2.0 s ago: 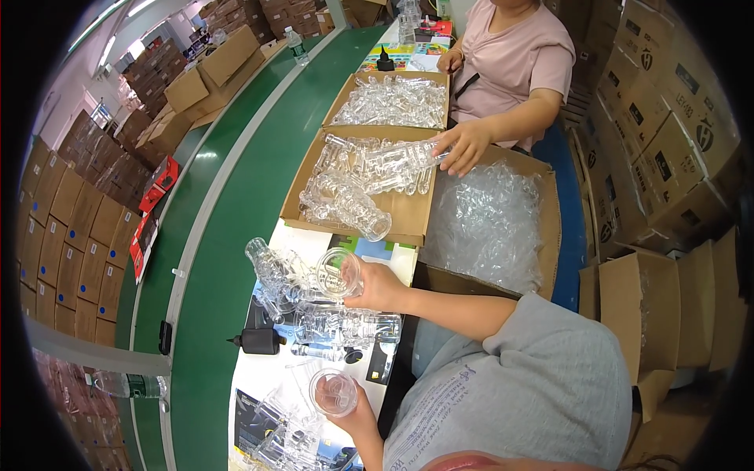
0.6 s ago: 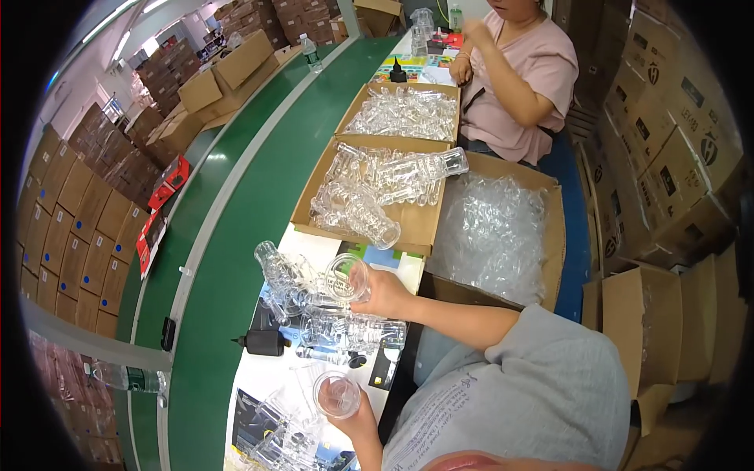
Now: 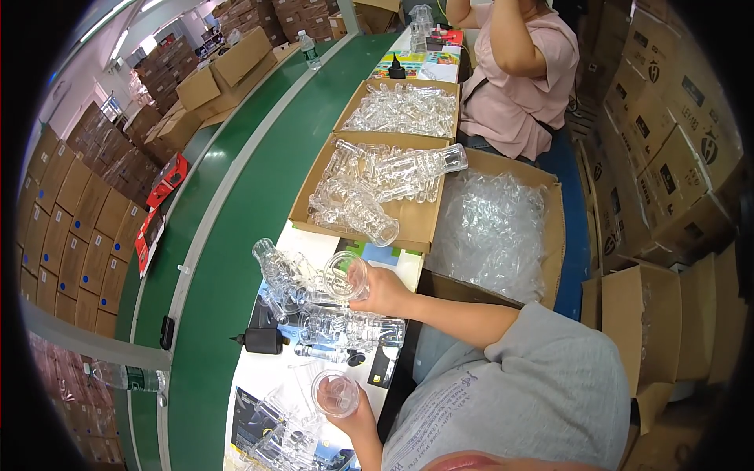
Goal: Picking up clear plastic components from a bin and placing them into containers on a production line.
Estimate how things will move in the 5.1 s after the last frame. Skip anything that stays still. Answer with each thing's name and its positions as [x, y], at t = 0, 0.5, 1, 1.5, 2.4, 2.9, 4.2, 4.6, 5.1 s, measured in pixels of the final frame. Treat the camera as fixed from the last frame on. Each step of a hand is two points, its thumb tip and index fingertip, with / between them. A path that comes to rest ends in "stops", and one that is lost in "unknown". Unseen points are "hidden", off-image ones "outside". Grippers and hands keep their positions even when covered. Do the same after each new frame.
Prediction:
clear flared plastic tube: [336, 394] [351, 398] [367, 357] [358, 355] stops
clear flared plastic tube: [348, 277] [380, 267] [383, 238] [379, 235] [381, 234] [380, 234] [381, 231] stops
left hand: [356, 384]/[325, 378] [372, 383]/[354, 378] [387, 368]/[338, 356] [382, 364]/[342, 354] unknown
right hand: [351, 305]/[354, 259] [366, 294]/[365, 263] [375, 268]/[370, 247] [372, 265]/[368, 244] [374, 263]/[370, 244] [372, 265]/[368, 246] [375, 264]/[370, 242] stops

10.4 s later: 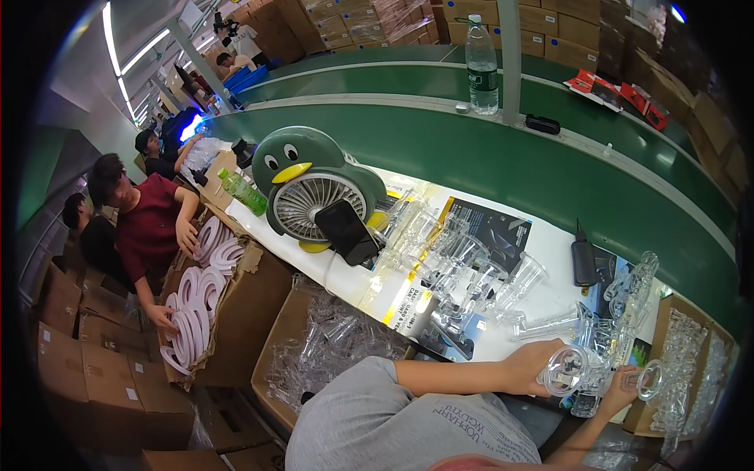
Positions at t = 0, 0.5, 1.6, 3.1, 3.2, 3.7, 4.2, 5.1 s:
clear flared plastic tube: [568, 370] [566, 368] [539, 336] [557, 359] [551, 355] [517, 331] [507, 317] [523, 334]
clear flared plastic tube: [642, 380] [642, 380] [632, 386] [615, 327] [601, 320] [555, 279] [543, 277] [556, 296]
large clear plastic pipe assembly: [597, 365] [597, 365] [597, 365] [597, 365] [597, 365] [597, 365] [611, 372] [599, 362]
left hand: [556, 391]/[569, 357] [557, 387]/[570, 351] [545, 359]/[553, 333] [538, 388]/[586, 334] [533, 373]/[577, 322] [492, 331]/[541, 284] [482, 319]/[530, 278] [518, 347]/[546, 296]
right hand: [621, 368]/[633, 367] [623, 367]/[634, 366] [612, 370]/[626, 373] [587, 366]/[623, 323] [589, 360]/[628, 324] [614, 388]/[641, 371] [588, 410]/[617, 379] [563, 417]/[604, 376]

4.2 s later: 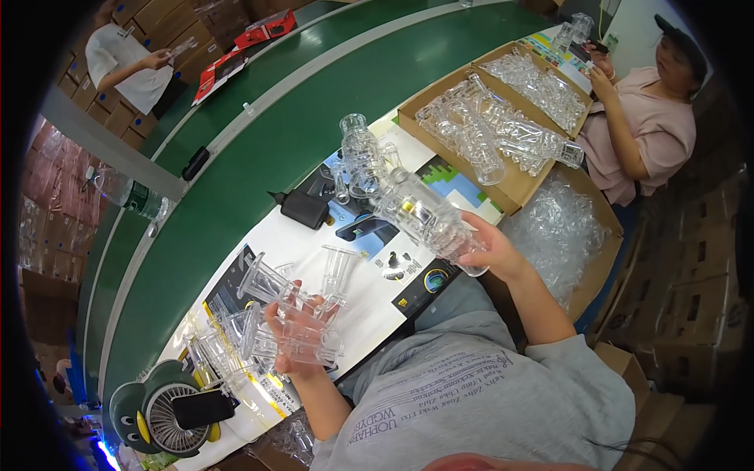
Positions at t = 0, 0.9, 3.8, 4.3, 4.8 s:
clear flared plastic tube: [292, 338] [321, 323] hidden hidden [348, 343]
clear flared plastic tube: [271, 285] [300, 273] hidden hidden [327, 287]
large clear plastic pipe assembly: [431, 220] [401, 242] hidden hidden [384, 400]
large clear plastic pipe assembly: [542, 141] [542, 141] [535, 184] [529, 186] [440, 324]
left hand: [279, 367]/[269, 296] [326, 339]/[303, 277] unknown
right hand: [457, 263]/[445, 214] [439, 306]/[425, 237] [512, 219]/[523, 168] [503, 226]/[516, 168] [462, 338]/[421, 299]

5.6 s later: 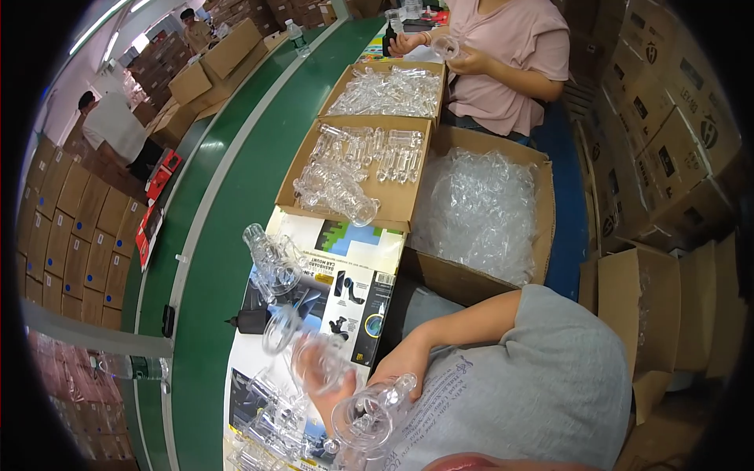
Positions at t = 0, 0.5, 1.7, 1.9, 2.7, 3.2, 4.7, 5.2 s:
clear flared plastic tube: [320, 363] [367, 367] [376, 382] [371, 377] [370, 373] [372, 375] [382, 378] [377, 374]
clear flared plastic tube: [286, 332] [337, 316] [348, 332] [342, 327] [341, 322] [343, 325] [351, 327] [349, 322]
large clear plastic pipe assembly: [367, 461] outside [364, 461] [360, 459] [362, 454] [365, 460] outside [358, 465]
large clear plastic pipe assembly: [371, 418] [396, 430] [399, 437] [395, 434] [395, 431] [398, 435] [401, 437] [398, 431]
large clear plastic pipe assembly: [337, 193] [337, 193] [334, 194] [337, 160] [312, 182] [381, 142] [359, 248] [335, 215]
left hand: [336, 366]/[304, 348] [395, 382]/[369, 338] [402, 393]/[379, 357] [399, 391]/[374, 353] [400, 386]/[376, 348] stops
right hand: [420, 400]/[378, 403] [429, 407]/[394, 408] [347, 220]/[344, 188] [357, 193]/[361, 160] [361, 186]/[350, 178] [356, 212]/[352, 181] [373, 223]/[379, 191] [370, 249]/[365, 207]

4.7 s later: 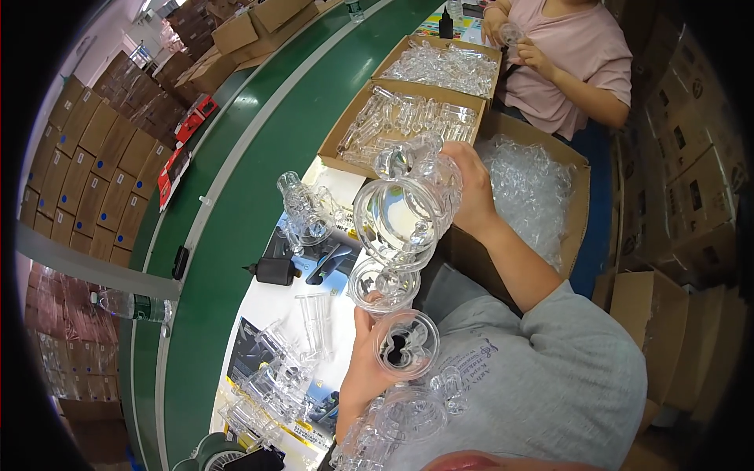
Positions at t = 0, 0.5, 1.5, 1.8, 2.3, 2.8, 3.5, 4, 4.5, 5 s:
clear flared plastic tube: [406, 345] [402, 339] [413, 328] [416, 328] [417, 329] [417, 330] [411, 332] [421, 340] [453, 342] [426, 373]
clear flared plastic tube: [384, 286] [383, 281] [394, 273] [398, 274] [400, 275] [400, 274] [393, 276] [410, 276] [458, 271] [416, 300]
large clear plastic pipe assembly: [365, 442] [365, 435] [361, 435] [360, 436] [361, 436] [361, 436] [361, 431] [411, 414] [442, 416] [418, 456]
large clear plastic pipe assembly: [415, 410] [413, 403] [422, 395] [421, 396] [420, 398] [419, 399] [417, 397] [445, 395] [472, 402] [455, 424]
large clear plastic pipe assembly: [408, 206] [381, 173] [383, 223] [384, 224] [383, 224] [383, 224] [378, 223] [365, 218] [367, 213] [466, 241]
left hand: [426, 363]/[412, 314] [426, 357]/[412, 312] [426, 352]/[414, 301] [427, 351]/[416, 302] [429, 350]/[418, 302] [429, 350]/[419, 303] [424, 351]/[414, 304] [450, 362]/[441, 314] [465, 369]/[469, 303] [446, 385]/[441, 334]
right hand: [426, 183]/[440, 151] [411, 213]/[413, 170] [418, 211]/[410, 195] [419, 211]/[409, 195] [418, 210]/[408, 194] [416, 212]/[407, 194] [412, 211]/[408, 196] [404, 208]/[395, 197] [391, 210]/[381, 197] [471, 283]/[481, 243]

